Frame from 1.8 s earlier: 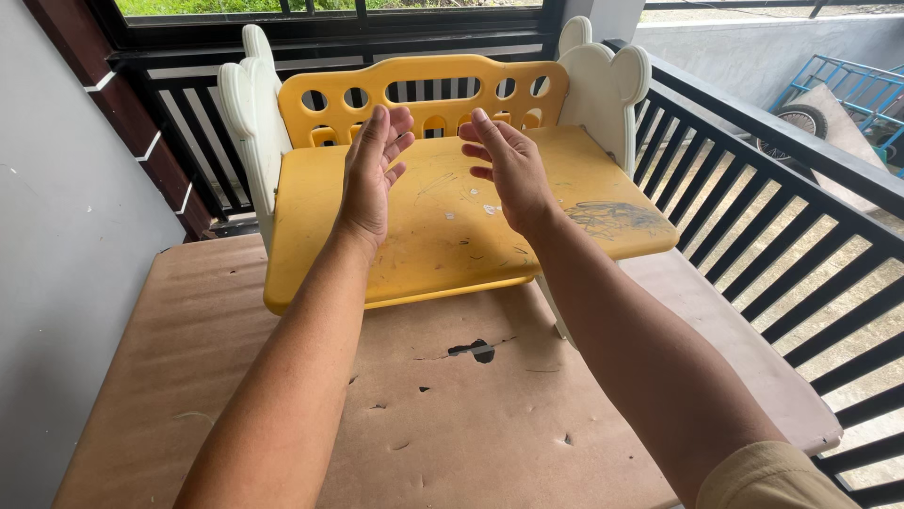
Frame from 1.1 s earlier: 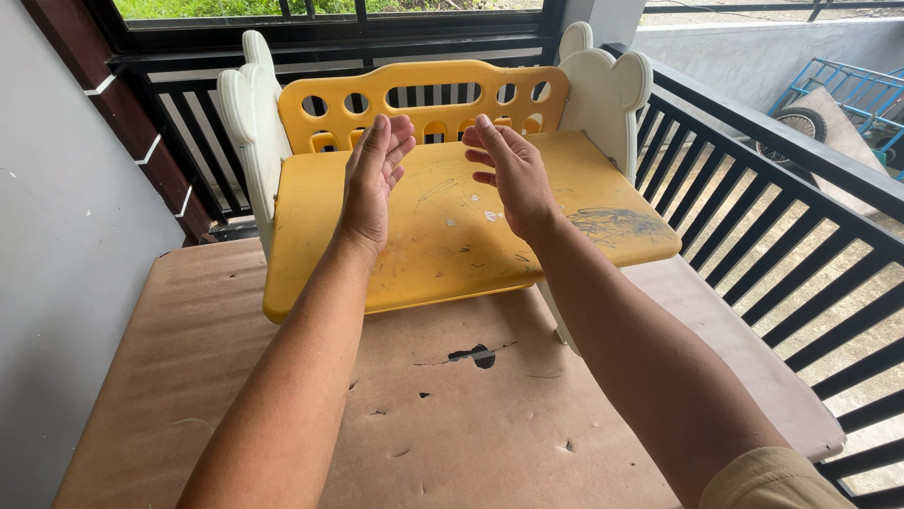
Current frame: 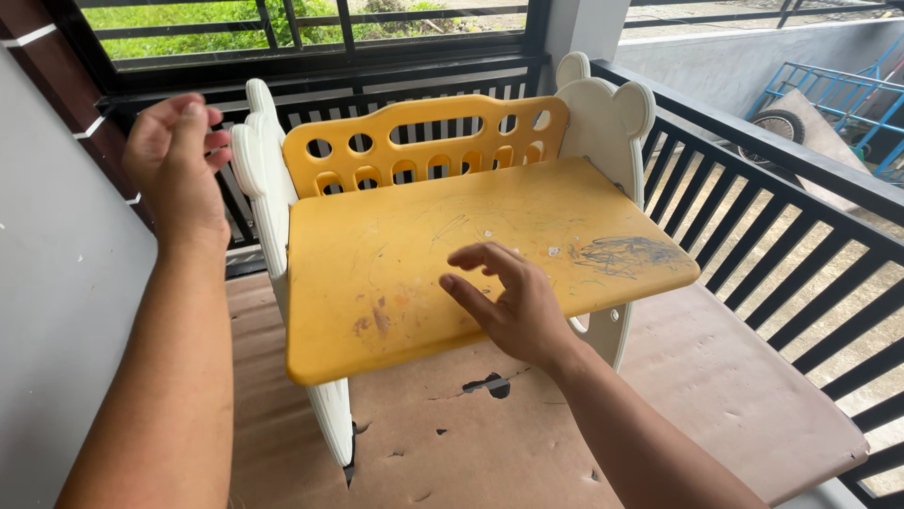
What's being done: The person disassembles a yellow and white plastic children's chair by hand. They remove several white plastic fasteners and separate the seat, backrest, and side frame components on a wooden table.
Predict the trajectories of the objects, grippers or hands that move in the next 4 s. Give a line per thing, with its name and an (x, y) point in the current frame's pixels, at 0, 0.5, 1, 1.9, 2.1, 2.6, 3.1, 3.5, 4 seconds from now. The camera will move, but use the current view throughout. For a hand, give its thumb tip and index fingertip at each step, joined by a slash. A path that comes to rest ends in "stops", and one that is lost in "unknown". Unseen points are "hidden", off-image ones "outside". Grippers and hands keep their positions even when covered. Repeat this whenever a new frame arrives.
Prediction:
yellow and white plastic children's desk chair: (455, 243) (443, 190) (458, 173) (482, 182) (500, 194) (560, 208) (464, 248) stops
yellow slotted plastic crossbar: hidden hidden hidden (448, 360) (460, 363) (468, 353) stops
left hand: (199, 106)/(203, 106) (252, 72)/(282, 87) (282, 113)/(295, 118) (394, 202)/(348, 199) (444, 214)/(392, 216) (443, 281)/(423, 266) (450, 312)/(423, 278) (556, 393)/(536, 338) (527, 476)/(535, 456)
right hand: (451, 285)/(460, 265) (572, 264)/(585, 252) (579, 263)/(577, 253) (608, 134)/(602, 133) (613, 164)/(620, 146) (579, 252)/(598, 225) (601, 269)/(662, 222) (585, 321)/(616, 275) (531, 478)/(537, 465)

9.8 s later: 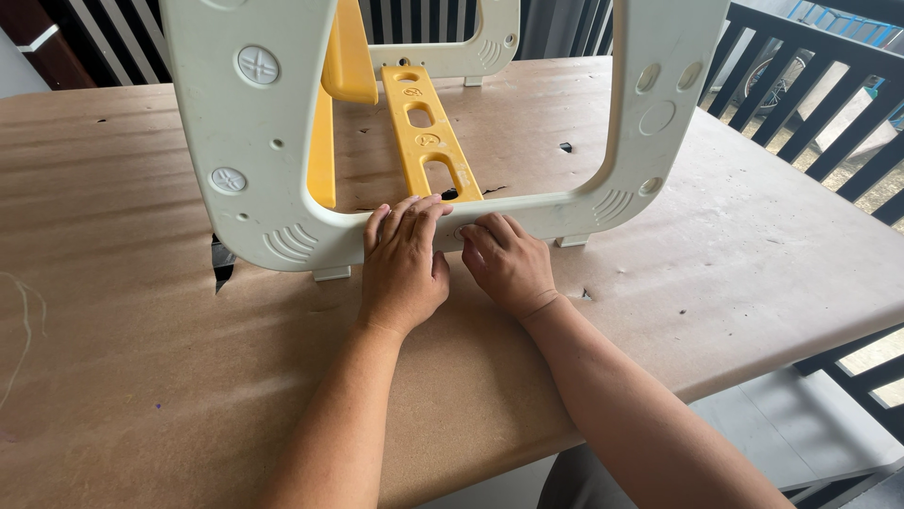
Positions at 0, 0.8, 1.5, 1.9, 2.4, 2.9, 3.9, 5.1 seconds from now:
left hand: (429, 254)/(443, 205) (430, 270)/(458, 238) (426, 278)/(458, 243) (433, 274)/(458, 243) (435, 268)/(453, 246) stops
right hand: (469, 243)/(463, 233) (485, 277)/(472, 237) (486, 271)/(467, 237) (487, 283)/(467, 235) (494, 279)/(470, 237) (502, 272)/(467, 242) (482, 272)/(462, 235) (499, 254)/(466, 237)

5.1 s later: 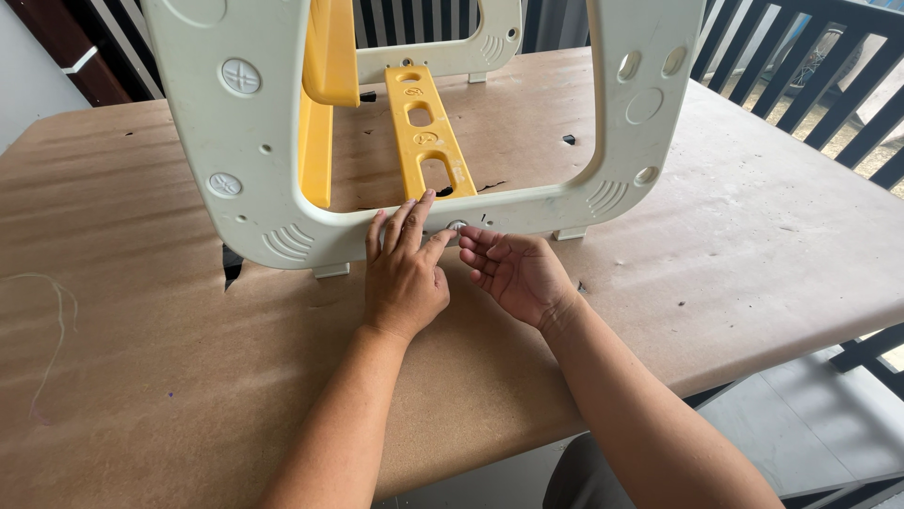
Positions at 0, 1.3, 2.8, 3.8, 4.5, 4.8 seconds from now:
white plastic screw fastener: (458, 228) (460, 230) (457, 232) (455, 237) (512, 233) (661, 247)
left hand: (426, 263)/(449, 235) (430, 261)/(455, 226) (428, 259)/(442, 241) (445, 241)/(448, 227) (498, 246)/(502, 224) (662, 249)/(656, 227)
right hand: (494, 248)/(463, 233) (482, 252)/(461, 236) (494, 242)/(479, 224) (471, 248)/(464, 234) (509, 249)/(507, 229) (643, 257)/(645, 243)

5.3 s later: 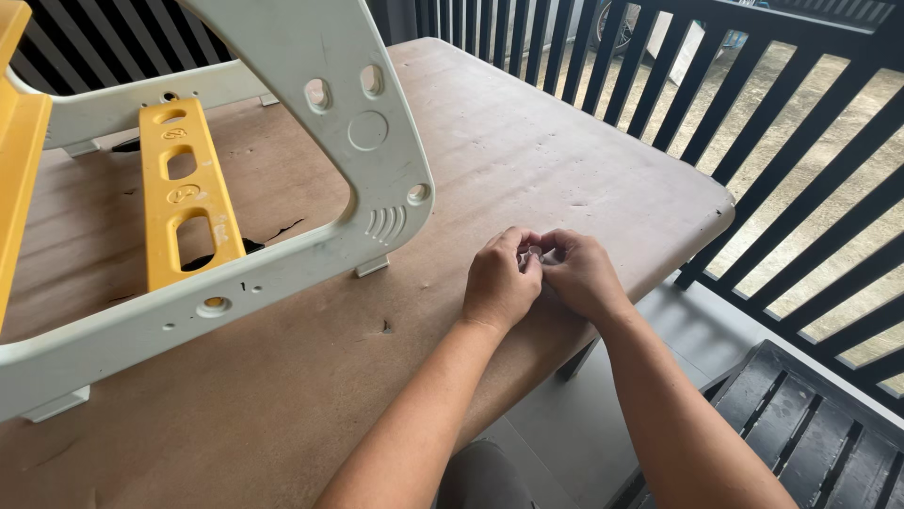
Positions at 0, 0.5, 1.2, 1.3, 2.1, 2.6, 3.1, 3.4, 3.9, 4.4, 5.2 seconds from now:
yellow slotted plastic crossbar: (182, 184) (182, 184) (171, 180) (181, 190) (188, 187) (183, 178) (152, 196) (154, 209) (510, 300) (743, 232) (498, 153)
white plastic screw fastener: (544, 257) (538, 265) (536, 274) stops
left hand: (534, 254)/(537, 243) (332, 265)/(337, 260) (168, 279)/(156, 299) (187, 278)/(184, 291) (185, 291)/(149, 277) (177, 286)/(175, 274) (185, 303)/(142, 245) (190, 321)/(142, 242) (623, 479)/(595, 372) outside/(847, 329) (555, 220)/(513, 181)
right hand: (537, 263)/(540, 251) (526, 272)/(539, 242) (198, 272)/(245, 217) (209, 279)/(255, 241) (224, 264)/(251, 260) (223, 226)/(243, 232) (197, 230)/(212, 249) (232, 270)/(252, 272) (702, 347)/(667, 290) outside (558, 191)/(556, 170)

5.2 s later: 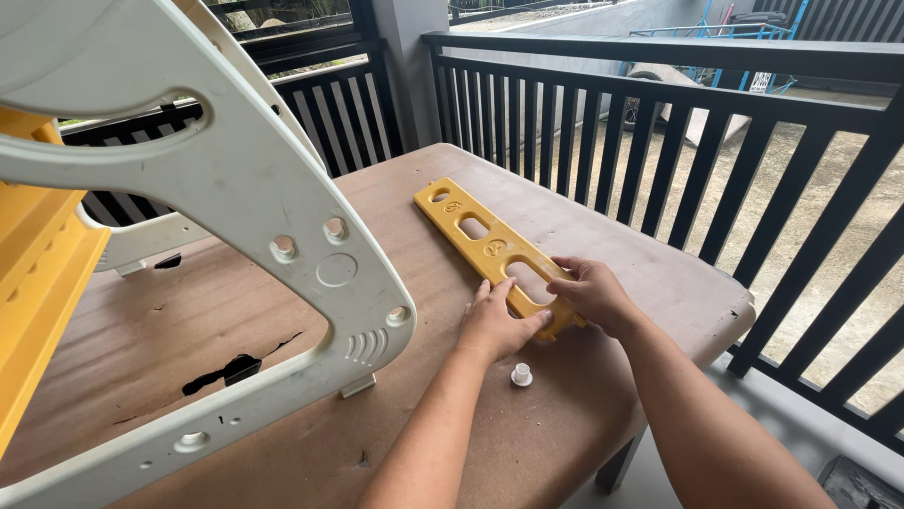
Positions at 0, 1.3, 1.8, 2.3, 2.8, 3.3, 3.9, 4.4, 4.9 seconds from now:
yellow and white plastic children's desk chair: (141, 233) (113, 186) (113, 200) (100, 207) (19, 266) (4, 241) outside (16, 236) (8, 235)
yellow slotted plastic crossbar: (493, 250) (475, 286) stops
left hand: (548, 319)/(507, 278) outside outside outside outside outside outside outside outside
right hand: (552, 287)/(550, 264) (255, 400)/(366, 323) (276, 365)/(369, 290) (256, 362)/(312, 299) outside outside outside outside outside

